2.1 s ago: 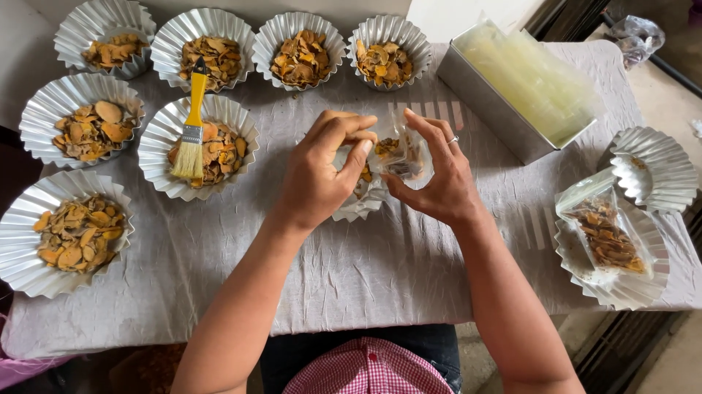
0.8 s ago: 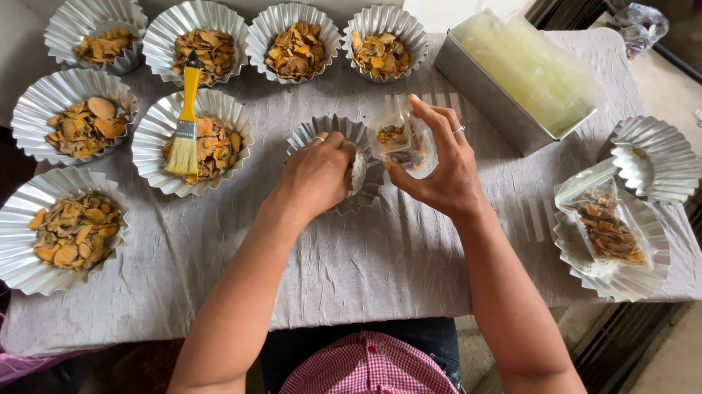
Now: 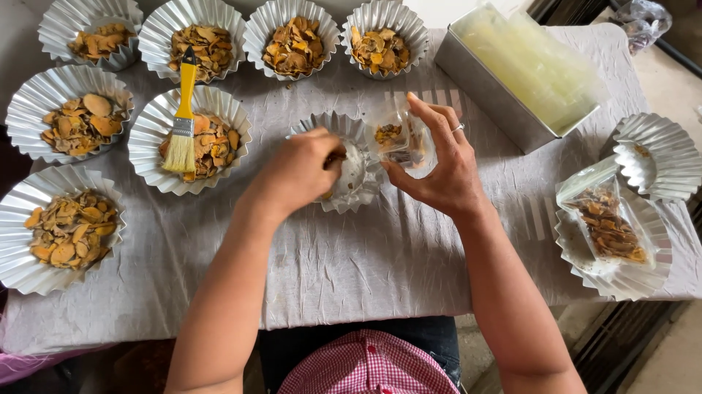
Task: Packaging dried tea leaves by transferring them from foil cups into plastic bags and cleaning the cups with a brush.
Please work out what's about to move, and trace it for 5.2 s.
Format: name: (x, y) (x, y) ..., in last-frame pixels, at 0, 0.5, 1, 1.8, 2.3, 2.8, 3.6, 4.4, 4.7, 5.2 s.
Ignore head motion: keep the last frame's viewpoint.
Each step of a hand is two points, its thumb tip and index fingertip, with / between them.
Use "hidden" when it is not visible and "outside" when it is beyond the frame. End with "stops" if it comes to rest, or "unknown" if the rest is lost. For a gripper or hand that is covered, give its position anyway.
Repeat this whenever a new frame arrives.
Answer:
small fluted foil cup: (335, 161) (335, 161) (335, 161) (335, 161) (351, 169) (349, 162) stops
left hand: (335, 170)/(337, 168) (378, 121)/(384, 110) (324, 162)/(332, 153) (324, 164)/(331, 152) (318, 142)/(334, 131) (345, 154)/(346, 151) (338, 161)/(348, 149) (344, 164)/(346, 160) (368, 121)/(372, 126) (332, 141)/(341, 137)

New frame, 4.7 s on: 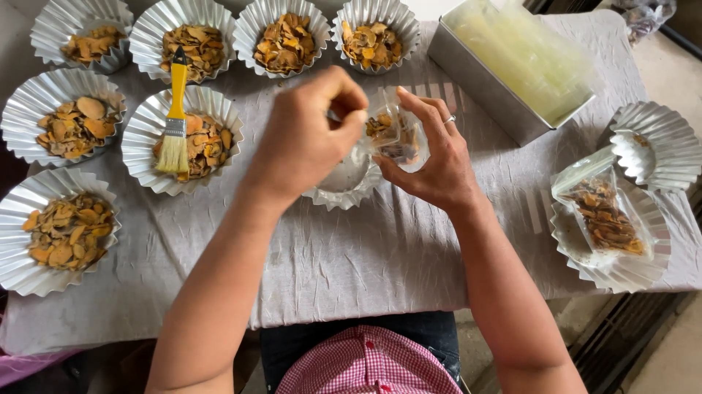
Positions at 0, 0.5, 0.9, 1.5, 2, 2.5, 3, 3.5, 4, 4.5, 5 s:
clear zip bag of dried slices: (393, 134) (400, 129) (394, 132) (400, 133) (403, 151) (392, 160) (385, 178) (402, 174) outside (628, 129) (628, 129)
small fluted foil cup: (338, 164) (338, 164) (338, 164) (338, 164) (338, 164) (338, 164) (338, 164) (338, 164) (338, 164) (331, 154) (387, 137)
left hand: (358, 116)/(362, 120) (326, 137)/(335, 133) (329, 168)/(340, 163) (401, 153)/(373, 130) (371, 153)/(391, 138) (376, 150)/(384, 139) (374, 153)/(371, 159) (385, 154)/(340, 172) (362, 136)/(340, 156) (397, 202)/(370, 169) (385, 172)/(392, 182)
right hand: (377, 159)/(401, 92) (381, 152)/(409, 86) (378, 155)/(405, 86) (380, 155)/(402, 91) (419, 121)/(410, 138) (410, 132)/(405, 153) (380, 152)/(388, 160) (402, 139)/(403, 154) outside (668, 92)/(687, 83) (568, 175)/(585, 137)

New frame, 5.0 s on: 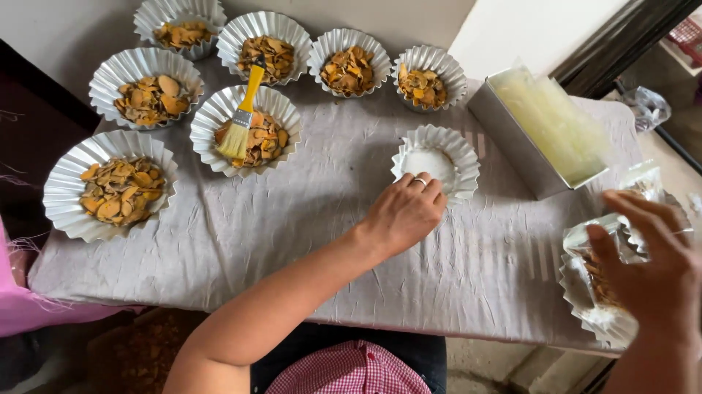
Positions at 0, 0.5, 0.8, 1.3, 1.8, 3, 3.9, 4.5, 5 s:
large fluted foil cup: (246, 130) (247, 133) (325, 155) (347, 148) stops
yellow-handled brush: (245, 108) (245, 108) (245, 108) (245, 108) (318, 96) (291, 109) (312, 118) (301, 115) (294, 111)
dried orange slice: hidden hidden hidden hidden hidden (373, 145) (432, 161) (439, 168) (439, 168)
left hand: (421, 198)/(426, 208) (281, 175)/(287, 160) (352, 194)/(357, 189) (365, 161)/(366, 153) (329, 105)/(315, 116) (312, 110)/(309, 107) (331, 116)/(327, 108) (319, 114)/(314, 107) (317, 111)/(311, 104)
right hand: (589, 229)/(608, 199) (446, 224)/(449, 186) (431, 205)/(436, 174) (433, 212)/(441, 171) (430, 204)/(435, 171) (375, 141)/(380, 126) (438, 160)/(432, 145) (353, 144)/(352, 140) (432, 155)/(429, 146)

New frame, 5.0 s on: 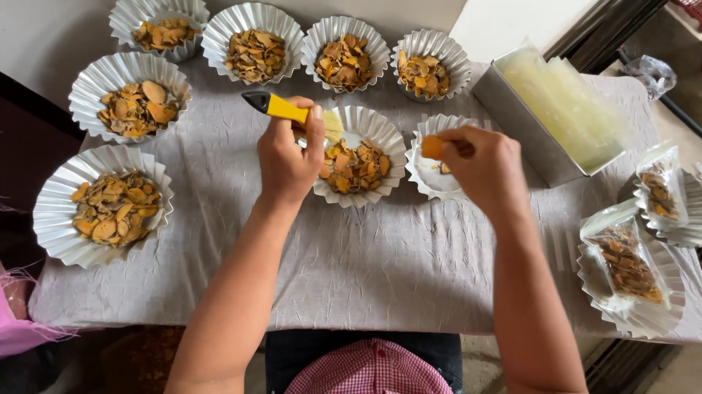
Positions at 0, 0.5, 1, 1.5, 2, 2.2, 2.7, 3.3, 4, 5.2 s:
yellow-handled brush: (292, 113) (289, 112) (308, 132) (310, 120) (297, 127) (338, 148) (300, 118) (299, 117) (282, 110) (284, 124)
dried orange slice: (433, 148) (453, 177) (453, 177) hidden hidden hidden hidden hidden hidden hidden
left hand: (318, 112)/(311, 105) (313, 111)/(306, 103) (339, 126)/(335, 118) (333, 121)/(327, 116) (324, 122)/(323, 118) (363, 144)/(360, 137) (325, 114)/(318, 109) (325, 115)/(318, 111) (309, 107)/(301, 104) (314, 121)/(314, 116)
right hand: (441, 150)/(437, 140) (343, 168)/(341, 155) (374, 143)/(373, 134) (422, 151)/(423, 137) (379, 155)/(379, 148) (390, 143)/(388, 131) (392, 157)/(388, 144) (365, 179)/(367, 173) (440, 152)/(440, 148) (372, 151)/(369, 143)

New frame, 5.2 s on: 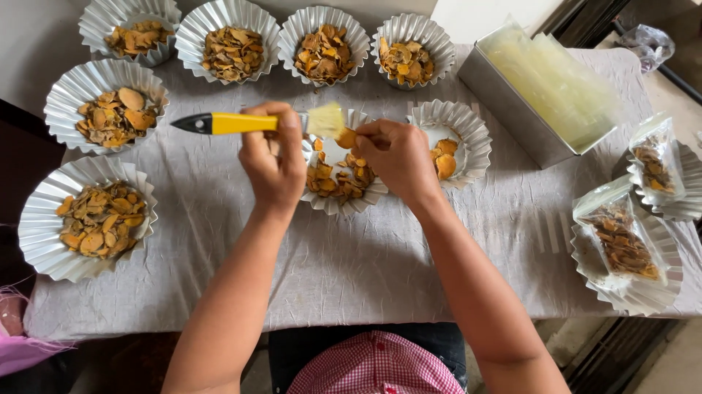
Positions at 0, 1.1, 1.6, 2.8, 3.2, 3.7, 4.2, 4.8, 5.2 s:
yellow-handled brush: (258, 123) (260, 111) (276, 121) (295, 125) (276, 119) (273, 116) (285, 127) (275, 120) (270, 126)
left hand: (290, 117)/(290, 112) (286, 107)/(284, 105) (301, 116)/(297, 110) (317, 122)/(313, 120) (302, 115)/(298, 111) (299, 112)/(295, 110) (314, 124)/(308, 118) (303, 116)/(298, 113) (301, 119)/(295, 111)
right hand: (355, 144)/(352, 135) (336, 163)/(332, 154) (414, 136)/(412, 121) (361, 141)/(362, 122) (414, 135)/(419, 125) (345, 175)/(350, 170) (399, 122)/(402, 113) (370, 181)/(363, 172) (365, 155)/(360, 142)

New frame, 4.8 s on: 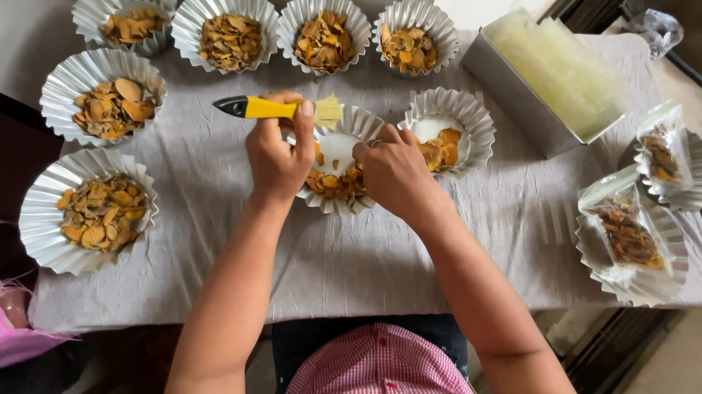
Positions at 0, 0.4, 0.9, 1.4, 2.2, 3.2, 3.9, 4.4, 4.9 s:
left hand: (304, 105)/(299, 102) (302, 108)/(297, 100) (301, 106)/(293, 98) (299, 106)/(294, 99) (305, 105)/(300, 102) (318, 115)/(318, 113) (299, 101)/(294, 97) stops
right hand: (373, 171)/(366, 162) (368, 145)/(362, 131) (341, 169)/(340, 159) (348, 145)/(344, 140) (369, 167)/(367, 153) (365, 119)/(359, 111) (346, 164)/(348, 140) (349, 163)/(347, 158) (356, 164)/(352, 158)

